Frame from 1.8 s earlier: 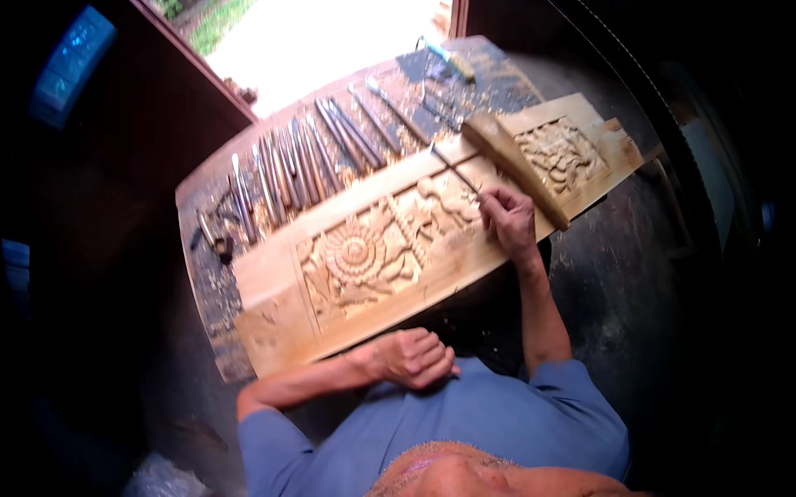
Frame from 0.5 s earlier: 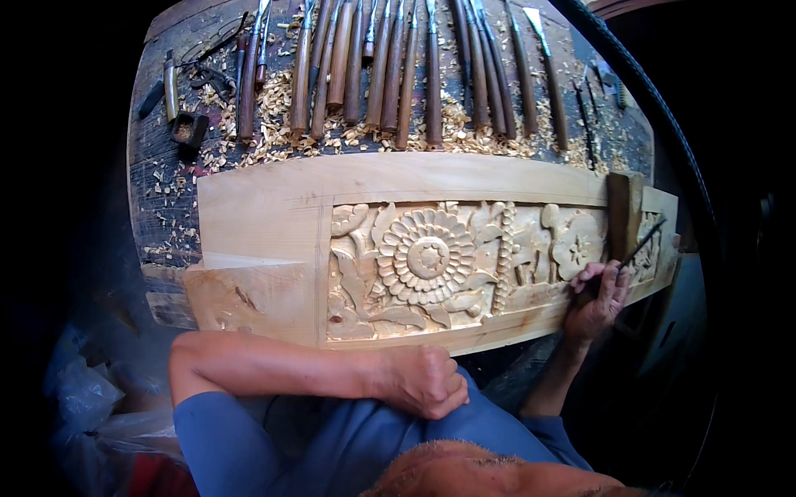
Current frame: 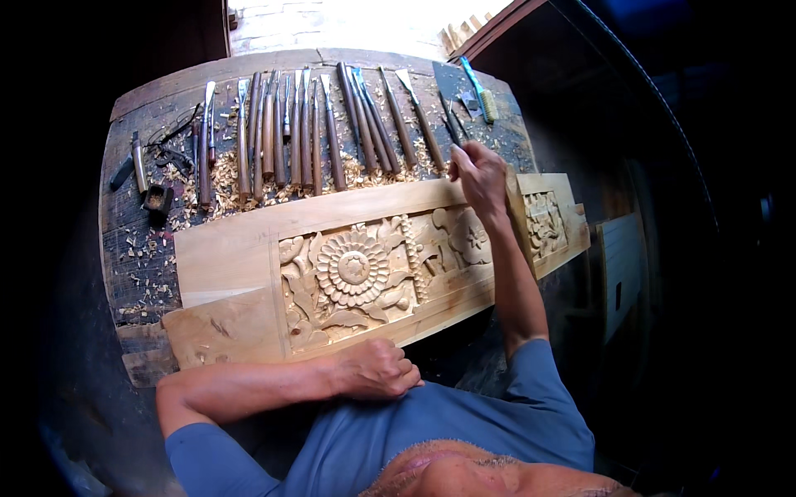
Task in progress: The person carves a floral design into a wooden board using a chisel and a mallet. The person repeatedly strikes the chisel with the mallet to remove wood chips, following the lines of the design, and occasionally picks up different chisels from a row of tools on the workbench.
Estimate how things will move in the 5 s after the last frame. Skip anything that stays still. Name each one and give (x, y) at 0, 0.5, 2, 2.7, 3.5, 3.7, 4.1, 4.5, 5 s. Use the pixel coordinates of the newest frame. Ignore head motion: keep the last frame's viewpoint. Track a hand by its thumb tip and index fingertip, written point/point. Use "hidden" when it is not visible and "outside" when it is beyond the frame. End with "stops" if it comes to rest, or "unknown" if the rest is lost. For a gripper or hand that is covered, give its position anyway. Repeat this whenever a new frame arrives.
thin dark metal chisel: (453, 132) (463, 127) (462, 149) stops
flat chisel with brown wooden handle: hidden hidden (284, 135) (145, 179) (380, 263) (369, 326) (285, 365) (287, 346) (295, 333)
left hand: (414, 383)/(394, 376) (417, 383)/(394, 374) (418, 380)/(404, 367) (414, 376)/(401, 363) (365, 275)/(355, 234) (319, 293)/(327, 271) (286, 298)/(296, 278) (256, 320)/(290, 286) (278, 352)/(298, 293)
right hand: (457, 148)/(455, 161) (412, 127)/(420, 131) (308, 144)/(307, 128) (141, 181)/(156, 178) (452, 289)/(441, 281) (419, 376)/(409, 366) (273, 408)/(281, 398) (256, 404)/(284, 385) (263, 401)/(279, 376)

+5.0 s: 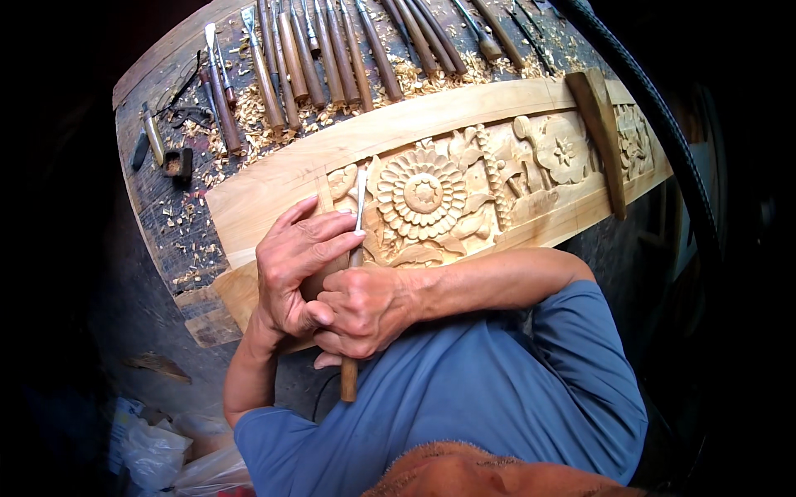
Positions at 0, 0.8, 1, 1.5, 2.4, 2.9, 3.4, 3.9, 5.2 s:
flat chisel with brown wooden handle: (354, 281) (354, 277) (352, 274) (348, 275) (342, 276) (352, 278) (328, 301) (323, 257) (340, 108)
left hand: (331, 322)/(354, 234) (344, 327)/(353, 237) (336, 325)/(352, 234) (308, 322)/(347, 228) (281, 316)/(345, 233) (253, 319)/(333, 224) (322, 275)/(329, 254) (284, 242)/(297, 214) (327, 120)/(330, 108)
right hand: (328, 354)/(343, 327) (335, 340)/(346, 316) (329, 326)/(344, 305) (334, 321)/(341, 304) (323, 315)/(329, 305) (331, 320)/(341, 305) (332, 359)/(338, 347) (279, 340)/(301, 293) (310, 37)/(306, 48)

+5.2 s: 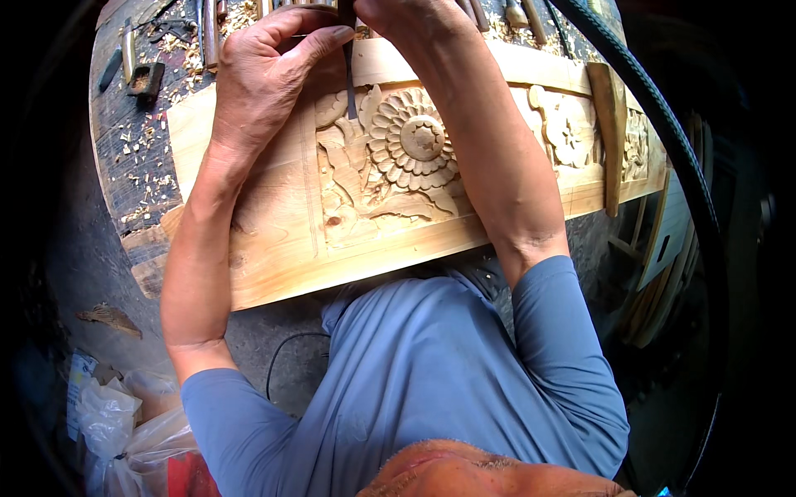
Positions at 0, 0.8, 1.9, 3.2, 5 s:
flat chisel with brown wooden handle: (348, 31) (341, 45) (341, 45) (355, 20) outside
left hand: (331, 38)/(336, 28) (339, 36)/(350, 17) (344, 31)/(354, 16) (341, 34)/(344, 31) (323, 16)/(325, 19)

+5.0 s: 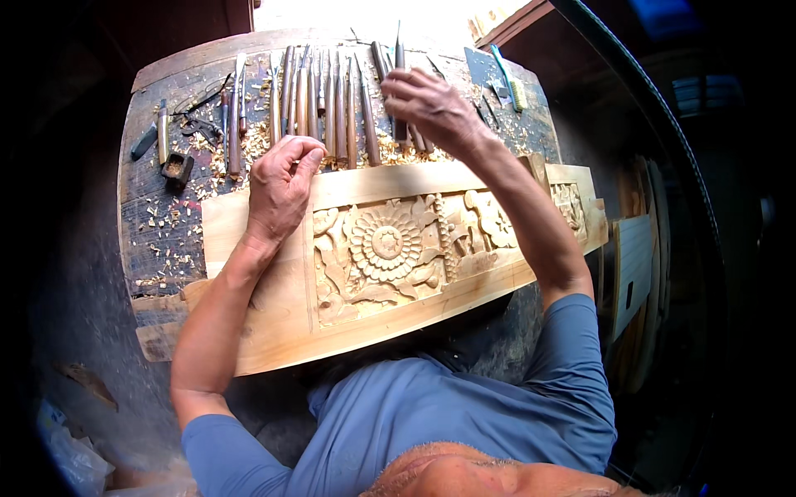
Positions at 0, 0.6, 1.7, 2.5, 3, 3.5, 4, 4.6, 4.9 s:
flat chisel with brown wooden handle: (399, 89) (387, 100) hidden hidden hidden hidden hidden hidden hidden
narrow chisel with dark wooden handle: hidden hidden (361, 24) (175, 107) (252, 122) (341, 149) (333, 158) (328, 161) (326, 163)
left hand: (319, 150)/(320, 152) (320, 154)/(322, 156) (332, 155)/(331, 161) (322, 170)/(323, 150) (325, 154)/(327, 157) (344, 167)/(343, 158) (331, 172)/(331, 166) (324, 174)/(326, 165) (319, 175)/(321, 170)
right hand: (398, 104)/(388, 101) (388, 121)/(377, 114) (332, 40)/(331, 29) (171, 126)/(175, 117) outside (320, 82)/(306, 91) (301, 79)/(287, 93) (298, 85)/(285, 103) (298, 86)/(285, 107)

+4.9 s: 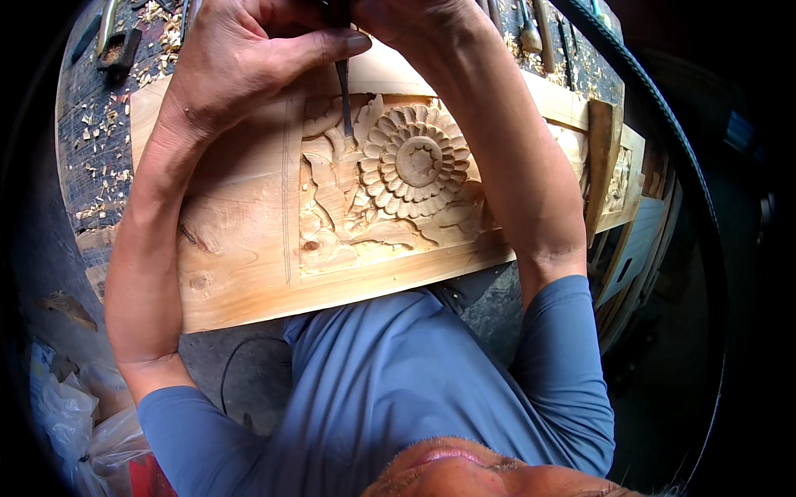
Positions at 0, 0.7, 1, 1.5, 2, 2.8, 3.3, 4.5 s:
left hand: (323, 43)/(328, 37) (314, 46)/(322, 42) (319, 48)/(325, 48) (354, 29)/(324, 51) (344, 24)/outside (326, 20)/outside (331, 23)/outside (335, 36)/outside

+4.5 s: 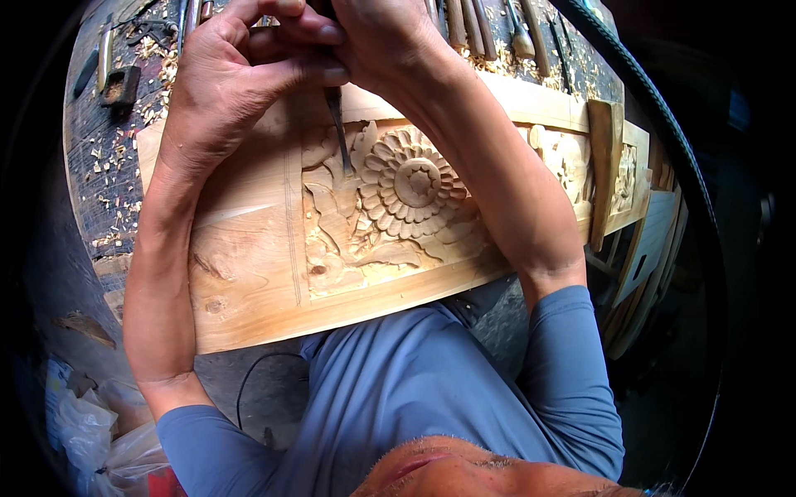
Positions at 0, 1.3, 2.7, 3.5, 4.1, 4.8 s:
narrow chisel with dark wooden handle: (330, 60) (323, 43) (322, 48) (335, 47) (321, 52) (321, 59)
left hand: (327, 64)/(298, 28) (329, 9)/(317, 23) (271, 12)/(318, 19) (265, 8)/(305, 11) (252, 13)/(292, 13) (255, 21)/(279, 24)

